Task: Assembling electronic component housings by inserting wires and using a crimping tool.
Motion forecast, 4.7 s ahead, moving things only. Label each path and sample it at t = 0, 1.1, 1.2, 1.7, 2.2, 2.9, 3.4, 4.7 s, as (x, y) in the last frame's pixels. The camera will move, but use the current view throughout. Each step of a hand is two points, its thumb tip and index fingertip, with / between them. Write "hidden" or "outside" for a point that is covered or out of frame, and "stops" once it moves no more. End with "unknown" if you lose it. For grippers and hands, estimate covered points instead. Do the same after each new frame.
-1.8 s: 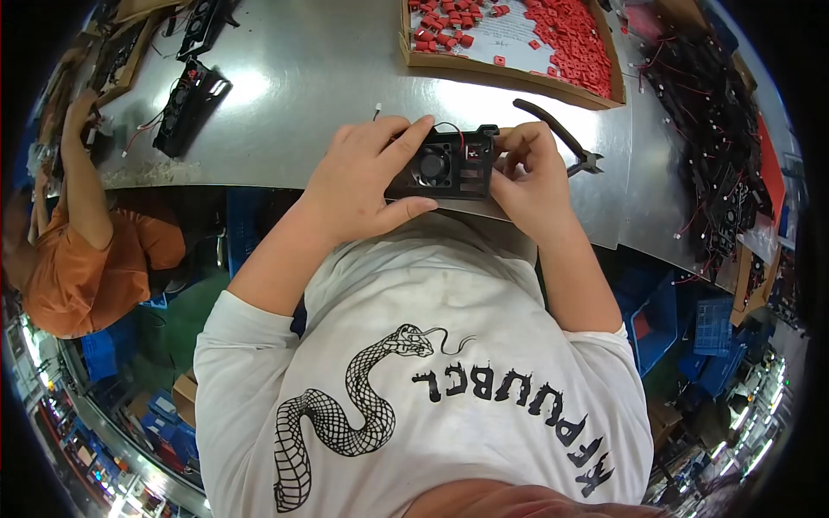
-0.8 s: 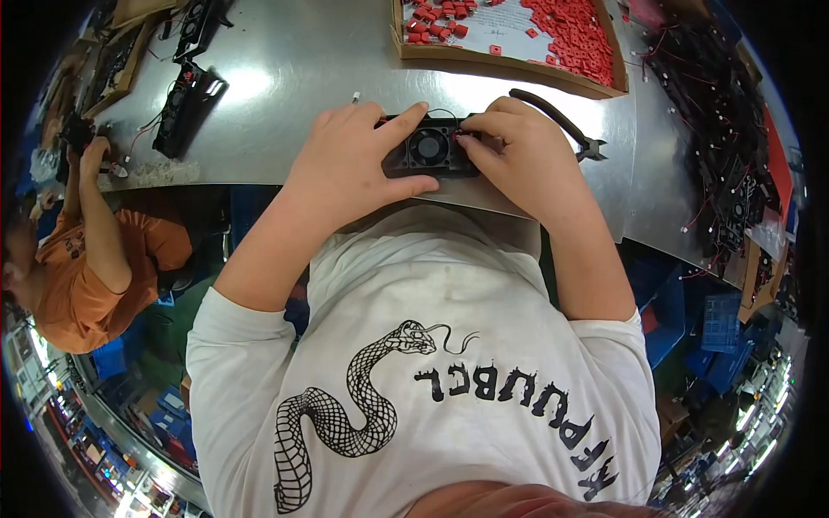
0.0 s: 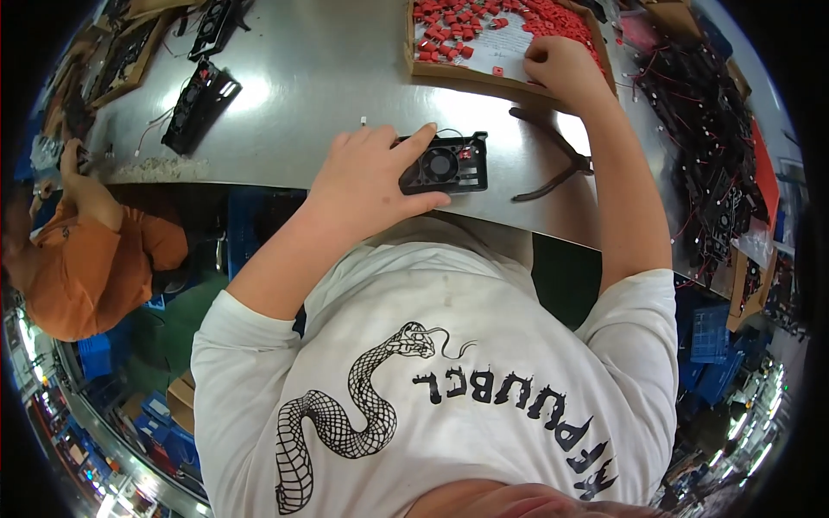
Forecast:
black dual-fan housing: (418, 163) (418, 157) (424, 157) (428, 160) (435, 169) (442, 170) (440, 174) (445, 179)
dark-handled pliers: (567, 157) (537, 154) (532, 155) (594, 145) (525, 143) (546, 156) (539, 152) (537, 160)
small red plastic cap: hidden (463, 147) (468, 148) (473, 151) (479, 158) (485, 160) (484, 161) (494, 184)
left hand: (439, 201)/(430, 131) (429, 192)/(410, 127) (432, 192)/(413, 127) (436, 194)/(415, 134) (443, 202)/(432, 141) (446, 206)/(438, 143) (450, 208)/(434, 144) (448, 218)/(455, 157)
right hand: (531, 63)/(531, 59) (517, 180)/(548, 128) (510, 171)/(543, 122) (611, 121)/(587, 98) (659, 136)/(569, 111) (643, 153)/(562, 142) (658, 171)/(597, 83) (631, 161)/(536, 148)

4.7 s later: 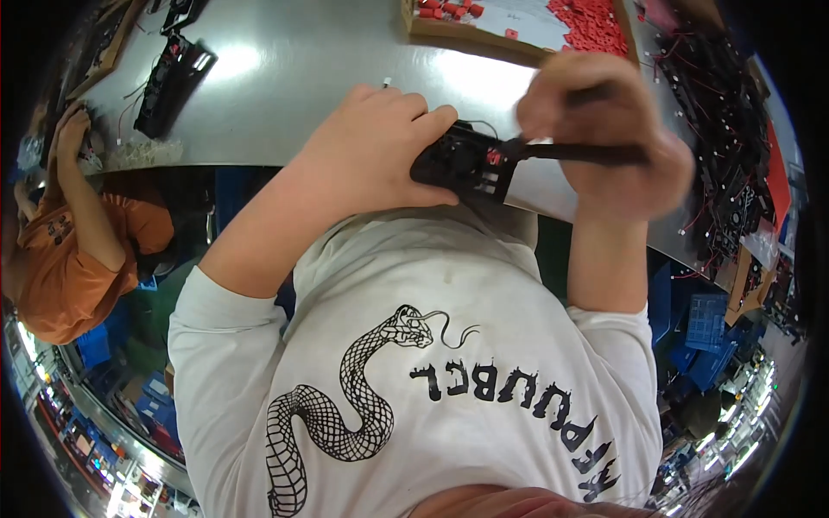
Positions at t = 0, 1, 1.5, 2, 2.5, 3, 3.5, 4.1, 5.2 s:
black dual-fan housing: (438, 150) (449, 158) (455, 160) (460, 167) (457, 166) (455, 168) (454, 168) (166, 66) (143, 84)
dark-handled pliers: (551, 140) (551, 155) (565, 164) (565, 164) (561, 168) (554, 204) (553, 190) (599, 143) (599, 143)
left hand: (440, 194)/(449, 125) (455, 194)/(448, 121) (455, 203)/(465, 129) (455, 202)/(458, 126) (455, 204)/(458, 128) (456, 201)/(454, 127) (452, 205)/(454, 132) (236, 98)/(204, 54) (423, 149)/outside
right hand: (666, 155)/(550, 124) (658, 235)/(610, 103) (651, 205)/(555, 177) (678, 237)/(657, 103) (668, 255)/(663, 131) (619, 349)/(669, 259) (649, 274)/(650, 202) (519, 183)/(561, 118) (553, 217)/(585, 193)

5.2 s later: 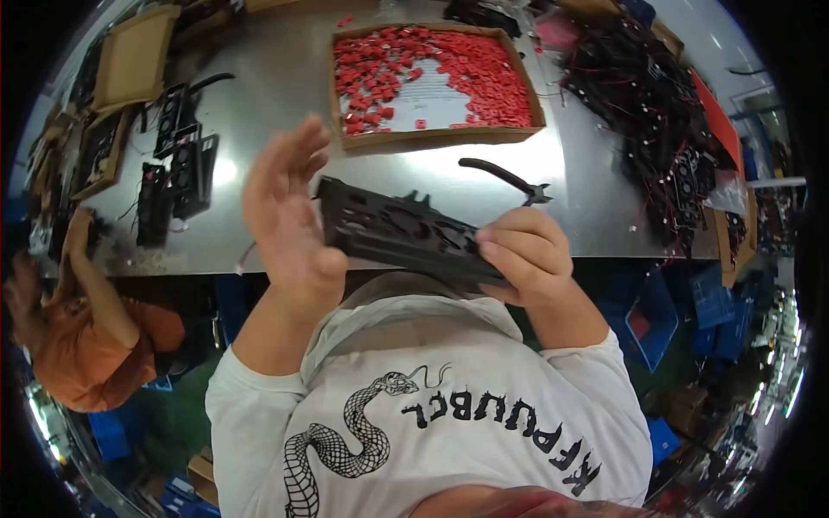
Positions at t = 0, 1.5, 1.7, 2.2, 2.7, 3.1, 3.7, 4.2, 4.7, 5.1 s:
black dual-fan housing: (412, 233) (380, 251) (375, 249) (372, 235) (374, 232) (376, 236) (369, 245) stops
small red plastic cap: hidden hidden hidden hidden hidden hidden (424, 110) (407, 226) stops
left hand: (335, 256)/(274, 135) (409, 286)/(398, 211) (405, 279)/(392, 210) (401, 263)/(388, 204) (404, 259)/(389, 202) (401, 266)/(391, 207) (397, 275)/(385, 215) (394, 272)/(384, 210) stops
right hand: (474, 268)/(482, 242) (429, 243)/(431, 220) (426, 239)/(428, 222) (436, 217)/(430, 200) (425, 221)/(422, 212) (431, 215)/(428, 197) (430, 124)/(425, 112) (421, 231)/(414, 220) stops

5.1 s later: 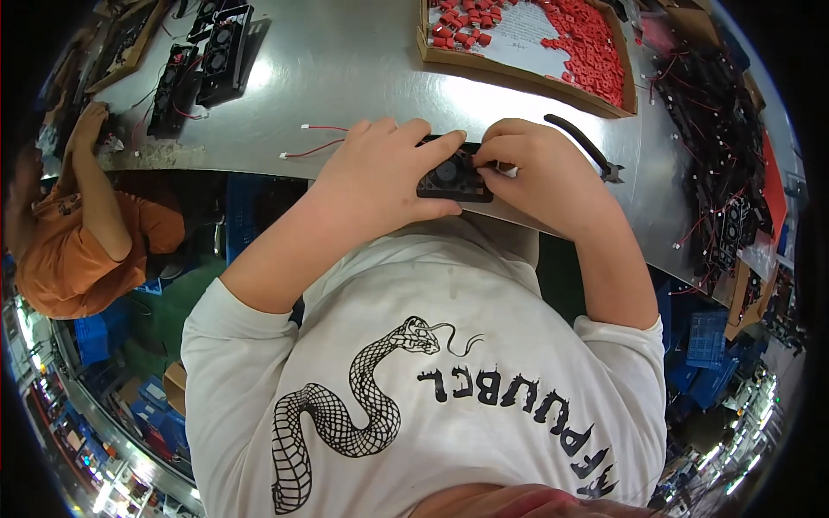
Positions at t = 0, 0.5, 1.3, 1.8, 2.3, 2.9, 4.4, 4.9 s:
black dual-fan housing: (429, 168) (431, 169) (445, 172) (442, 175) (440, 171) (442, 176) stops
dark-handled pliers: (596, 163) (596, 163) (597, 230) (548, 156) (571, 160) (540, 160) (544, 164) (534, 170)
small red plastic cap: (475, 162) (476, 160) (490, 165) (490, 170) (484, 163) (486, 165) (490, 165) (495, 173)
left hand: (443, 205)/(454, 137) (445, 205)/(456, 138) (462, 207)/(472, 143) (460, 208)/(473, 146) (457, 210)/(466, 147) (463, 209)/(466, 143) (465, 208)/(467, 145) (459, 219)/(482, 168)
right hand: (494, 173)/(484, 160) (492, 172)/(487, 169) (581, 298)/(574, 213) (671, 176)/(527, 131) (732, 228)/(595, 161) (674, 201)/(555, 104) (679, 216)/(567, 108) (626, 133)/(511, 209)

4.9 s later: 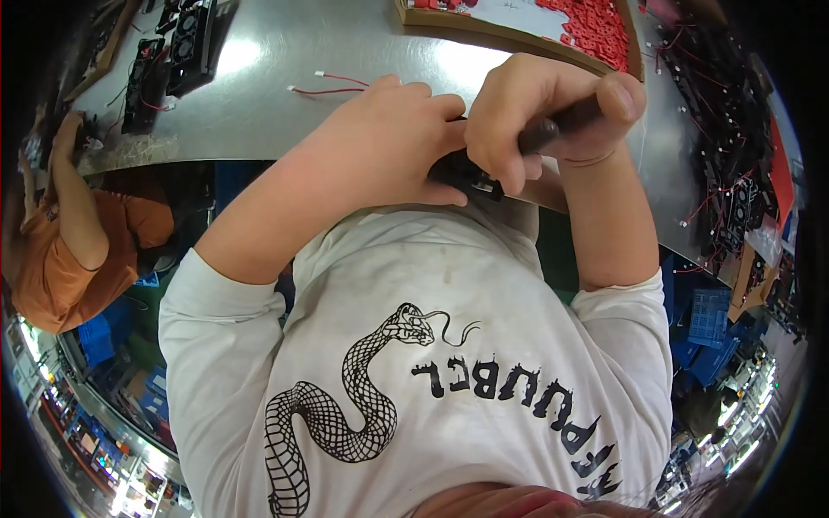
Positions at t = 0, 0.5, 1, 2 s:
dark-handled pliers: (534, 140) (540, 145) (534, 149) (561, 149)
right hand: (648, 99)/(508, 186) (674, 211)/(511, 77) (646, 231)/(511, 84) (697, 214)/(606, 70)

